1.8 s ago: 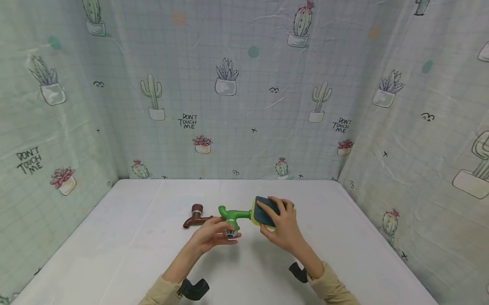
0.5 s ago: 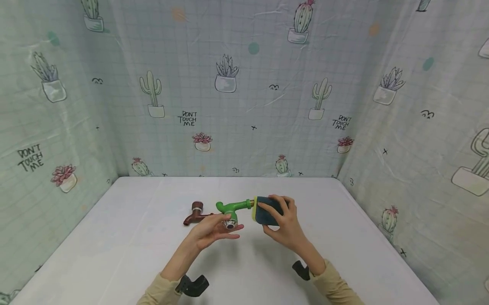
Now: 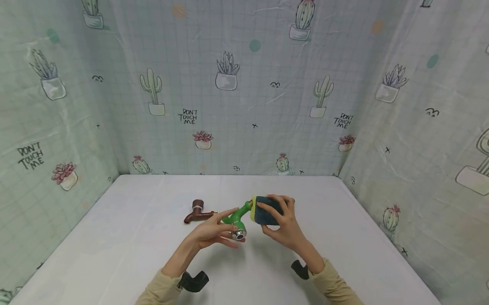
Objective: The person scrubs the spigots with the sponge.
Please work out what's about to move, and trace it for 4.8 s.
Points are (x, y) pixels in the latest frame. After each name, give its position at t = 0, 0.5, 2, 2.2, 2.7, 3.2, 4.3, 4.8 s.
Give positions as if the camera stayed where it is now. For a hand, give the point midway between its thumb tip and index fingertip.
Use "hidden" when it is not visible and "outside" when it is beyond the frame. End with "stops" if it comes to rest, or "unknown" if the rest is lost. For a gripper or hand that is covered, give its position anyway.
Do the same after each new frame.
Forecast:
blue and yellow sponge: (266, 211) (260, 216) (261, 201) (265, 201) (259, 214) (261, 214) (267, 206) (257, 227)
green spigot: (236, 219) (244, 237) (251, 240) (245, 231) (241, 222) (242, 233) (237, 224) (234, 215)
left hand: (234, 217) (244, 229) (250, 234) (243, 227) (236, 213) (237, 223) (232, 216) (226, 208)
right hand: (259, 215) (253, 221) (254, 205) (258, 206) (252, 218) (253, 217) (260, 209) (253, 233)

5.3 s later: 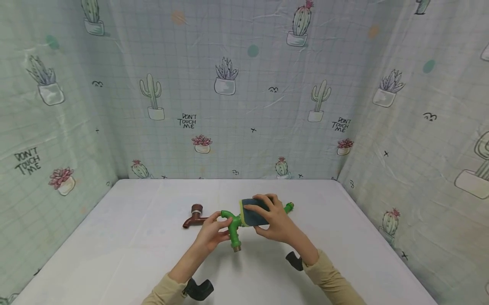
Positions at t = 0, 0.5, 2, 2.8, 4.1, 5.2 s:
blue and yellow sponge: (255, 213) (265, 222) (257, 223) (259, 220) (267, 213) (261, 216)
left hand: (226, 216) (222, 215) (240, 229) (236, 220) (241, 226) (241, 228)
right hand: (248, 218) (257, 233) (250, 230) (252, 227) (261, 219) (252, 220)

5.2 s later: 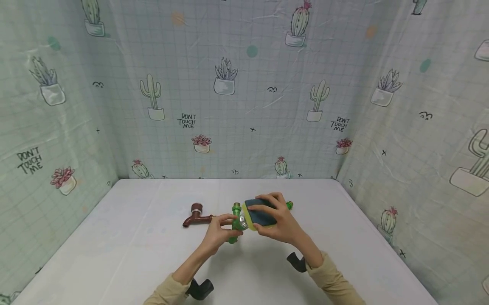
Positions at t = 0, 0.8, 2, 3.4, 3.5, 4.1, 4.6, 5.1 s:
blue and yellow sponge: (259, 213) (269, 214) (290, 223) (290, 224) (292, 224) (313, 214) stops
green spigot: (238, 223) (233, 219) (235, 209) (230, 213) stops
green spigot: (290, 205) (290, 205) (290, 205) (290, 205) (290, 205) (290, 205) (281, 206) (280, 207)
left hand: (240, 226) (235, 219) (231, 207) (216, 205) (215, 203) (268, 201) (284, 209) (280, 214)
right hand: (250, 218) (259, 219) (281, 225) (281, 225) (283, 225) (305, 216) (307, 214) (309, 214)

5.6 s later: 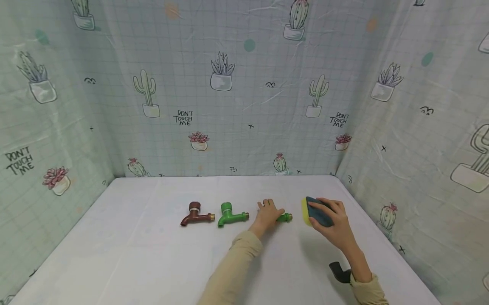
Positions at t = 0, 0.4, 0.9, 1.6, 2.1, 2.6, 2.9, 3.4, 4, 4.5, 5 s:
blue and yellow sponge: (317, 212) (317, 212) (288, 208) (261, 224) (266, 219) (257, 220) (254, 218) (265, 204) (257, 208) (254, 217) (262, 204)
green spigot: (281, 218) (272, 214) (256, 205) (244, 235) (249, 232) (240, 223) (238, 221) (240, 215) (242, 219) (238, 211) (243, 217)
left hand: (279, 217) (274, 217) (256, 210) (243, 212) (239, 214) (230, 211) (228, 211) (226, 208) (233, 211) (229, 205) (231, 211)
right hand: (309, 213) (309, 213) (280, 209) (252, 231) (255, 223) (245, 224) (242, 223) (254, 208) (246, 209) (246, 218) (251, 207)

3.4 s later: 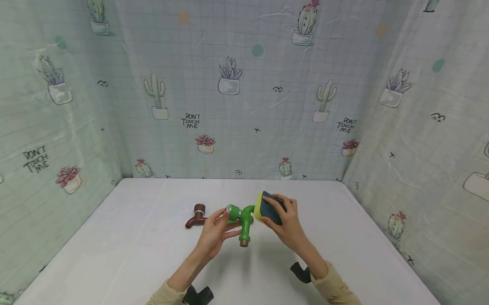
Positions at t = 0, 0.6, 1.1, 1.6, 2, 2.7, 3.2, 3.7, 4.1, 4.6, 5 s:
blue and yellow sponge: (270, 208) (262, 211) (259, 220) (266, 207) (262, 213) (261, 221) (267, 214) (268, 215) (274, 217) (265, 221) (266, 218)
green spigot: (244, 218) (247, 222) (242, 215) (247, 221) (243, 220) (243, 210) (244, 211) (245, 214) (245, 214) (246, 224) (248, 230)
left hand: (231, 210) (237, 214) (233, 208) (236, 214) (232, 211) (230, 207) (228, 207) (233, 211) (232, 211) (238, 213) (243, 217)
right hand: (259, 211) (251, 213) (250, 221) (255, 210) (252, 216) (255, 224) (259, 217) (260, 218) (264, 222) (256, 223) (255, 223)

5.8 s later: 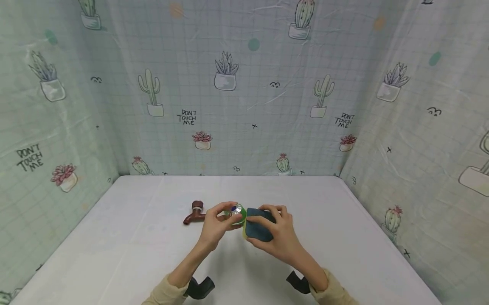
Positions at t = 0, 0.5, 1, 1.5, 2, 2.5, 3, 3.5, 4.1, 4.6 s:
blue and yellow sponge: (259, 225) (261, 210) (268, 207) (255, 223) (274, 205) (260, 214) (252, 227) (274, 205) (271, 210) (272, 211)
green spigot: (241, 217) (241, 218) (237, 221) (234, 222) (238, 222) (239, 227) (233, 222) (233, 218) (234, 220) (235, 222)
left hand: (237, 210) (232, 205) (229, 208) (229, 207) (227, 210) (234, 214) (226, 206) (223, 203) (229, 207) (228, 209)
right hand: (247, 230) (251, 215) (256, 214) (242, 235) (260, 212) (251, 220) (244, 236) (264, 210) (262, 216) (265, 219)

